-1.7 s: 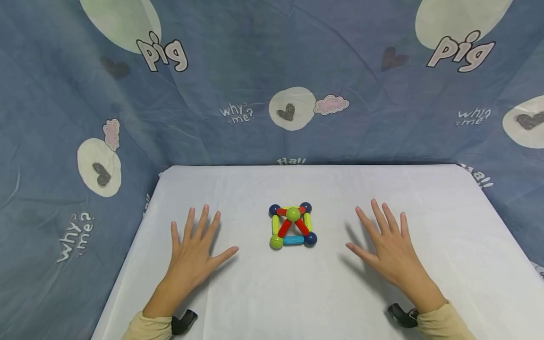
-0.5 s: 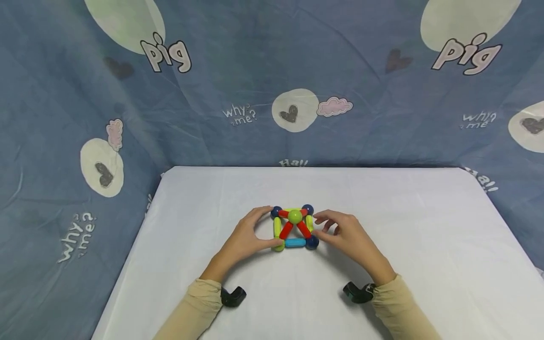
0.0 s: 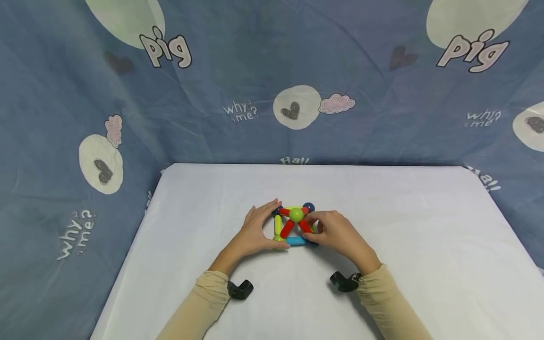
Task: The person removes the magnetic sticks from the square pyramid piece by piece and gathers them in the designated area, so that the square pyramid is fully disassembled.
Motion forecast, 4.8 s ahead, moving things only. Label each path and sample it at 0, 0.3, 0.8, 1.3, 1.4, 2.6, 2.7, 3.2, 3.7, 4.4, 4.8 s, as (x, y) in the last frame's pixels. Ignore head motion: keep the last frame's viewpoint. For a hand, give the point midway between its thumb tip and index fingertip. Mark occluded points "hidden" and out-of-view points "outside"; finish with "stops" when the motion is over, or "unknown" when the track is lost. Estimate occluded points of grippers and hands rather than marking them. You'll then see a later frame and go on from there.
right hand: (295, 231) (295, 231) (295, 231) (295, 231) (295, 230) (291, 217) (290, 216) (283, 216) stops

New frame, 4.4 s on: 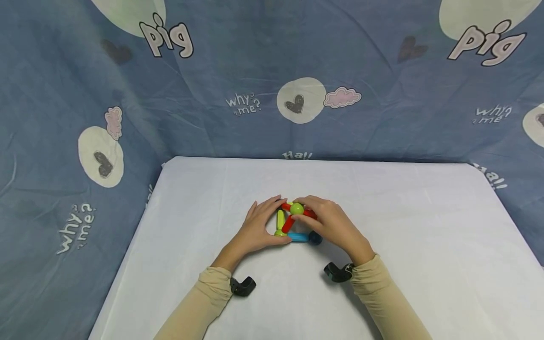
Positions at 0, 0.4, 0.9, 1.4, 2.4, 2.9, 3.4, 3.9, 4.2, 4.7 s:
red magnetic stick: (310, 214) (311, 213) (325, 204) (319, 208) (303, 220) (290, 214) (287, 202) (282, 206) stops
green magnetic ball: (297, 209) (297, 209) (310, 198) (304, 204) (305, 205) (307, 204) (306, 204) (301, 206) stops
right hand: (285, 212) (285, 212) (299, 199) (293, 205) (291, 205) (294, 206) (294, 206) (290, 209) stops

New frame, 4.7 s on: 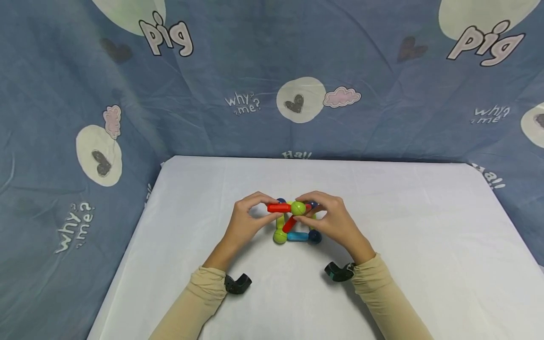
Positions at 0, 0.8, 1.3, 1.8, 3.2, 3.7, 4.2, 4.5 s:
red magnetic stick: (280, 208) (277, 212) (277, 212) (262, 204) (210, 207) stops
green magnetic ball: (298, 209) (295, 213) (295, 213) (309, 204) (319, 197) stops
left hand: (273, 209) (274, 213) (274, 212) (259, 205) (207, 207) (206, 207) (226, 198) (257, 208)
right hand: (288, 210) (284, 215) (285, 216) (299, 207) (310, 200) stops

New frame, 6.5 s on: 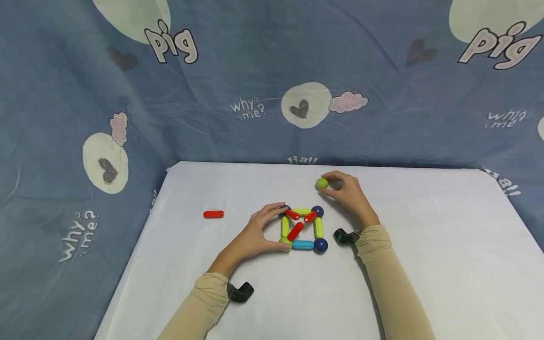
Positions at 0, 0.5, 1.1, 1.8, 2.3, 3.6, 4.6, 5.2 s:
red magnetic stick: (310, 217) (310, 217) (310, 217) (310, 217) (310, 217) (309, 212) (305, 211) (295, 198)
right hand: (312, 184) (313, 184) (313, 184) (310, 194) (303, 217) (304, 215) stops

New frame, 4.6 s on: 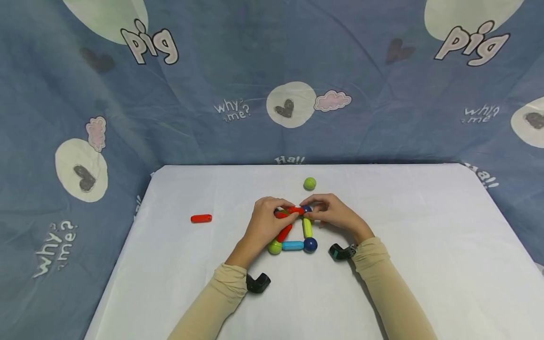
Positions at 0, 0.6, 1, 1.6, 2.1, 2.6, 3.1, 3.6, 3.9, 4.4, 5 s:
red magnetic stick: (293, 211) (283, 198) (266, 194) (234, 213) stops
left hand: (289, 210) (274, 198) (253, 197) (222, 214) (222, 217) (222, 217) (222, 216) (243, 219) (274, 233) stops

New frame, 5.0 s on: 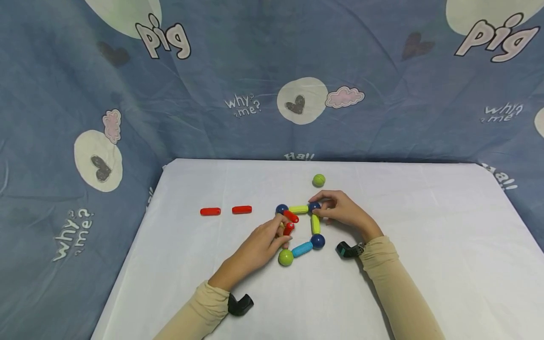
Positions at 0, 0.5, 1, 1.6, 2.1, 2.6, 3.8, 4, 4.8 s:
red magnetic stick: (288, 230) (287, 227) (281, 227) (218, 228) (209, 231) stops
left hand: (282, 233) (281, 231) (270, 230) (208, 230) (199, 231) stops

